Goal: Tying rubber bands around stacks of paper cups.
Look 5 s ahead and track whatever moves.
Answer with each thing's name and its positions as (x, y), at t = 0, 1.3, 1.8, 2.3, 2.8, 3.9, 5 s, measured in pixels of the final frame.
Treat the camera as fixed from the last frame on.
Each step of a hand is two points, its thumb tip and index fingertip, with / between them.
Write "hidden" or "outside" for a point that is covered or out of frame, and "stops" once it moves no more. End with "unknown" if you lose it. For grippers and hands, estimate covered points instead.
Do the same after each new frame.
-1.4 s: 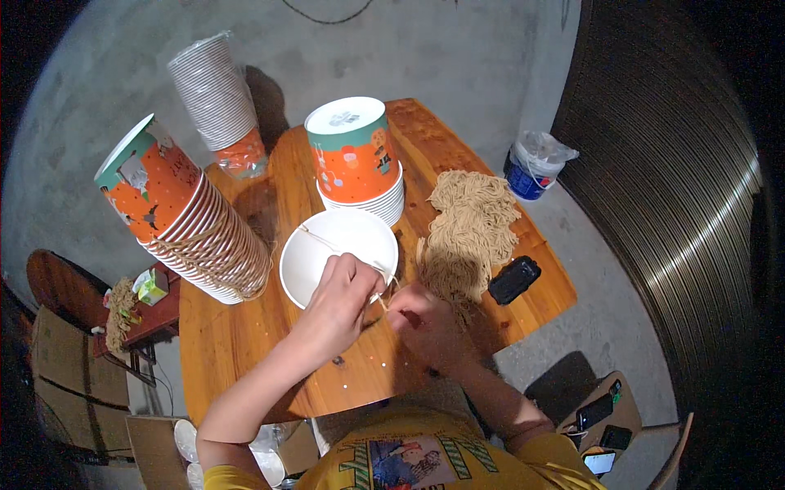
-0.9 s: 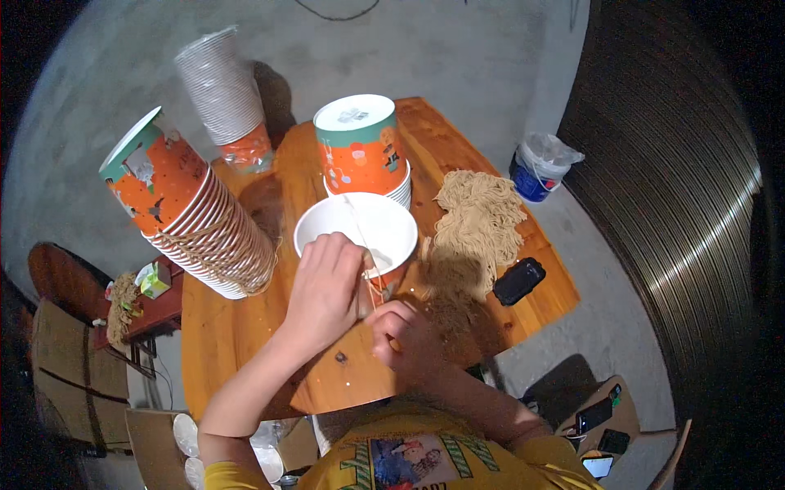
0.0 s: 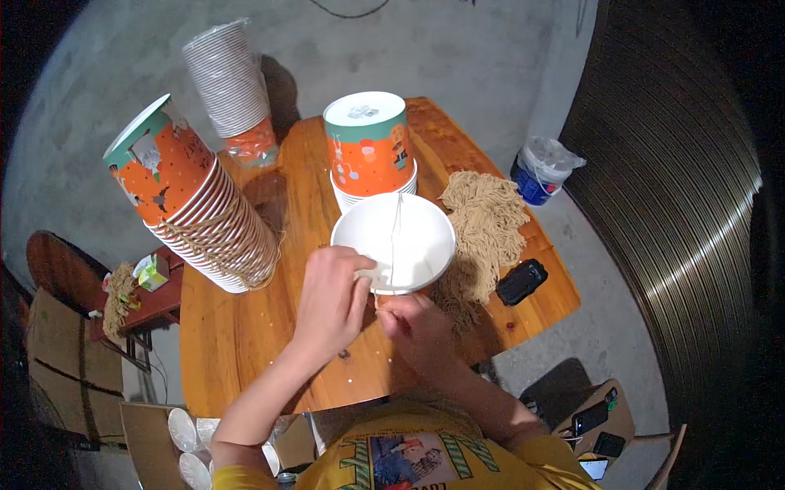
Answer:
orange and green paper tub: (392, 247) (390, 251) (387, 250) (367, 218) (110, 103) (157, 163) (154, 157)
orange and green paper tub: (369, 145) (369, 145) (369, 145) (369, 145) (369, 145) (369, 145) (374, 68)
strand of tan twine: (394, 250) (401, 257) (412, 252) (321, 158) (200, 44) hidden hidden
left hand: (367, 281)/(363, 275) (374, 303)/(373, 304) (346, 310)/(345, 294) (321, 345)/(261, 251) unknown
right hand: (384, 316)/(388, 303) (385, 344)/(389, 335) (420, 340)/(420, 322) (452, 194)/(458, 203) (227, 33)/(215, 35) (274, 129)/(273, 111) (446, 74)/(446, 58)

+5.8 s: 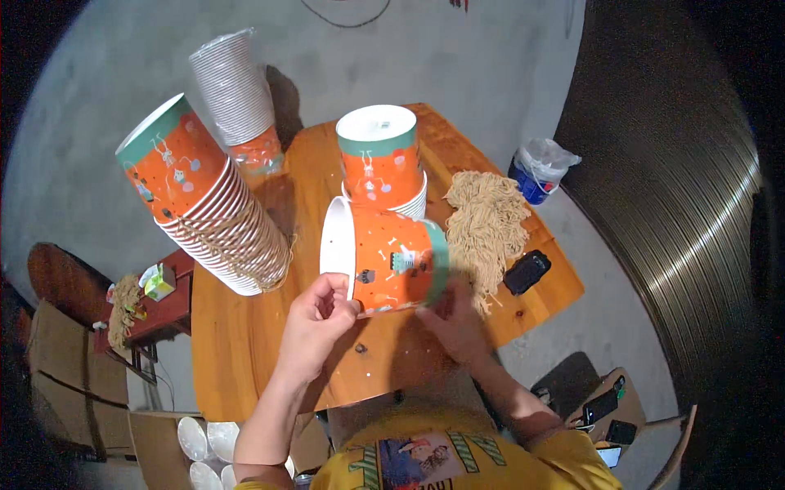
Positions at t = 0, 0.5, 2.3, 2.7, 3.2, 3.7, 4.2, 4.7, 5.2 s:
orange and green paper tub: (383, 258) (357, 270) stops
strand of tan twine: hidden hidden hidden hidden (406, 331) (427, 264) (431, 282) (407, 357) (404, 343)
left hand: (351, 302)/(358, 288) (328, 303)/(325, 293) (389, 322)/(386, 307) (436, 375)/(449, 338) (399, 348)/(399, 342) (400, 360)/(402, 356) (409, 357)/(409, 349) (398, 365)/(398, 352) (384, 350)/(385, 335)
right hand: (419, 313)/(438, 280) (416, 311)/(430, 284) (498, 304)/(503, 306) (448, 359)/(453, 350) (408, 350)/(413, 345) (434, 288)/(436, 278) (427, 288)/(431, 285) (412, 361)/(414, 352) (416, 347)/(422, 343)

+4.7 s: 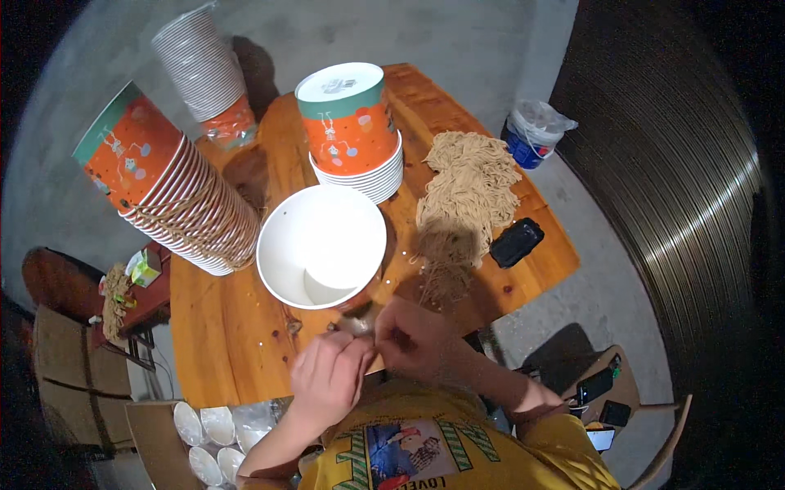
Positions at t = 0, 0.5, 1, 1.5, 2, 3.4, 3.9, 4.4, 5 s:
orange and green paper tub: (321, 247) (321, 247) (321, 246) (322, 244) (320, 241) (328, 253) (333, 249) (333, 249) (335, 234)
strand of tan twine: (374, 343) (369, 328) (369, 291) (362, 286) (364, 272) (369, 281) (389, 259) (371, 286) (398, 254)
left hand: (364, 352)/(361, 339) (347, 336)/(345, 320) (350, 304)/(343, 286) (349, 283)/(355, 271) (344, 268)/(342, 262) (376, 286)/(381, 278) (386, 270)/(388, 271) (383, 273)/(389, 266) (384, 263)/(389, 243)
right hand: (380, 347)/(382, 337) (384, 332)/(390, 327) (377, 303)/(387, 299) (369, 296)/(379, 292) (368, 278)/(375, 276) (376, 226)/(361, 227) (399, 263)/(403, 250) (375, 296)/(384, 280) (398, 275)/(408, 234)

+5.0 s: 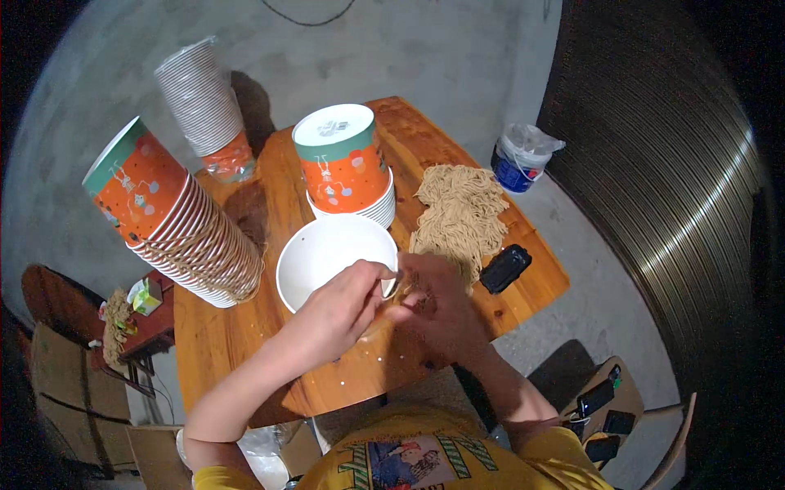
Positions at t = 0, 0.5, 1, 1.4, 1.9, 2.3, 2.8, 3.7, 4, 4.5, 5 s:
strand of tan twine: (395, 287) (395, 300) (389, 305) (390, 309) (390, 311) (390, 309) (383, 299) (386, 299) (389, 296) (389, 303) (380, 314)
left hand: (382, 295)/(386, 277) (372, 305)/(381, 282) (373, 306)/(370, 296) (371, 305)/(365, 299) (370, 305)/(363, 298) (373, 305)/(367, 298) (375, 303)/(374, 288) (383, 302)/(378, 287) (385, 301)/(383, 286) (379, 295)/(375, 291) (377, 292)/(371, 290)
right hand: (396, 305)/(404, 267) (384, 305)/(393, 300) (384, 310)/(394, 303) (381, 316)/(388, 308) (381, 317)/(391, 311) (384, 313)/(393, 310) (391, 303)/(395, 308) (392, 304)/(396, 297) (397, 295)/(396, 300) (401, 302)/(399, 306) (385, 323)/(386, 330)

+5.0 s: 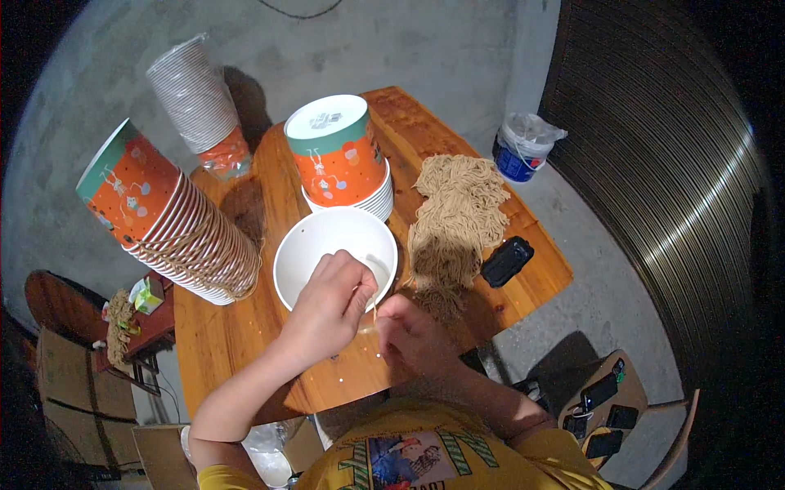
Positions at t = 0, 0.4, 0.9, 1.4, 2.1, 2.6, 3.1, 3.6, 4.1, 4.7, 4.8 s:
orange and green paper tub: (335, 262) (331, 261) (335, 264) (352, 249) (363, 246) (362, 243) (316, 273) stops
strand of tan twine: (375, 311) (366, 313) (368, 325) (356, 347) (337, 343) (343, 382) (352, 248) (351, 252) (365, 250) stops
left hand: (371, 289)/(365, 286) (361, 294)/(358, 286) (364, 337)/(372, 343) (348, 310)/(359, 313) (329, 294)/(343, 301) (415, 314)/(399, 279) (271, 285)/(264, 286) (398, 362)/(382, 349) (383, 351)/(378, 344) (340, 334)/(334, 318) (338, 327)/(335, 310)
right hand: (381, 320)/(382, 327) (374, 326)/(373, 336) (371, 373)/(373, 365) (369, 382)/(372, 377) (349, 396)/(344, 383) (353, 460)/(349, 471) (437, 246)/(425, 264) (413, 246)/(404, 277) (406, 327)/(405, 305) (379, 332)/(389, 328) (375, 325)/(383, 322)

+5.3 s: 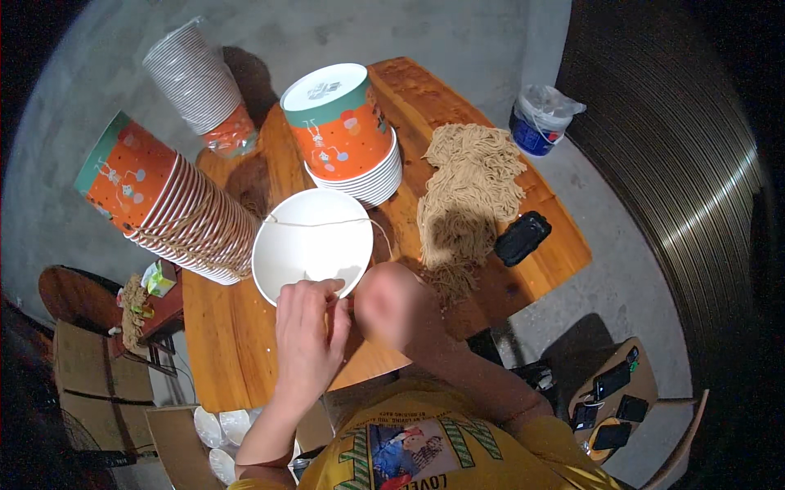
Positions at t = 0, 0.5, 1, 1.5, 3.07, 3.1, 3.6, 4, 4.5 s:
strand of tan twine: (363, 220) (361, 221) (359, 219) (354, 221) (326, 233) (327, 233) (315, 232) (319, 229) (323, 230)
left hand: (340, 305)/(336, 288) (345, 284)/(350, 277) (346, 274)/(340, 273) (347, 262)/(347, 249) (373, 262)/(378, 263) (374, 262)/(378, 262) (373, 257)/(372, 246) (374, 258)/(373, 248) (375, 258)/(375, 261)
right hand: (368, 292)/(379, 293) (365, 291)/(375, 290) (365, 295)/(374, 288) (359, 275)/(364, 272) (392, 270)/(393, 256) (392, 269)/(393, 255) (397, 263)/(393, 252) (400, 259)/(386, 246) (400, 266)/(394, 253)

